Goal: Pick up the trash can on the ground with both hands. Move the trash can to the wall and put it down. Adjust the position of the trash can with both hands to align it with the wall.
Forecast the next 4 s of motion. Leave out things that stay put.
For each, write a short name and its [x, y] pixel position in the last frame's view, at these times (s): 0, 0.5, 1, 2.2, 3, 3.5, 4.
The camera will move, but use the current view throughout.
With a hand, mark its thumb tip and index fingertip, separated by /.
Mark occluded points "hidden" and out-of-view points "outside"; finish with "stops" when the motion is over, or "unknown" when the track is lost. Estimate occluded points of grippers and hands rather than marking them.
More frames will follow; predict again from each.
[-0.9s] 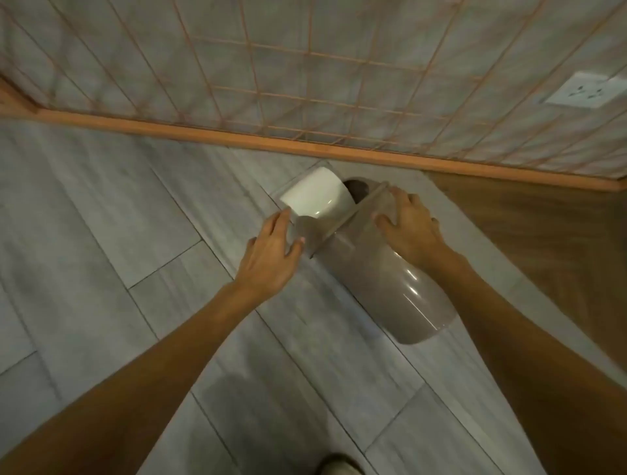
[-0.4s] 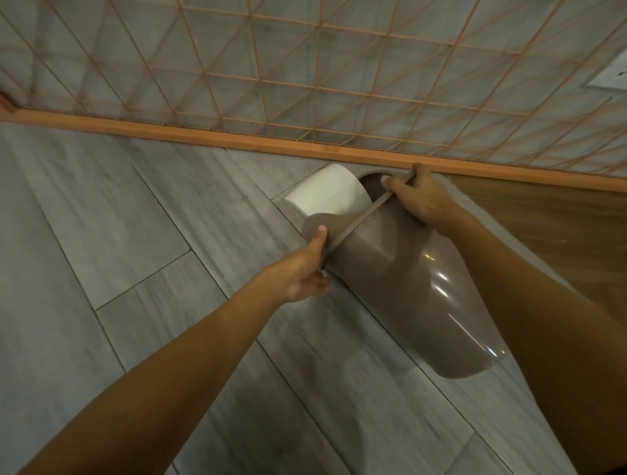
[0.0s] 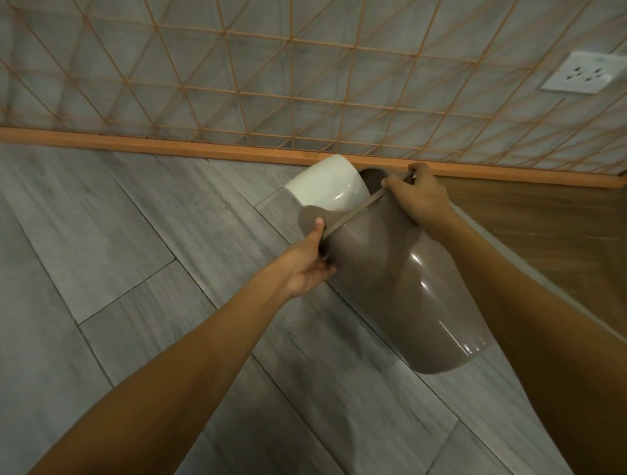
brown trash can with white swing lid: [387, 260] [376, 196] [355, 190] [346, 186] [343, 134] [340, 130] [339, 130]
left hand: [327, 220]/[333, 239] [323, 168]/[312, 154] [296, 190]/[285, 139] [318, 227]/[267, 175] [317, 158]/[278, 119] [313, 152]/[277, 111] [309, 158]/[261, 103]
right hand: [387, 174]/[407, 162] [445, 145]/[465, 139] [410, 225]/[447, 199] [382, 236]/[425, 171] [374, 164]/[402, 121] [371, 158]/[398, 117] [364, 159]/[400, 117]

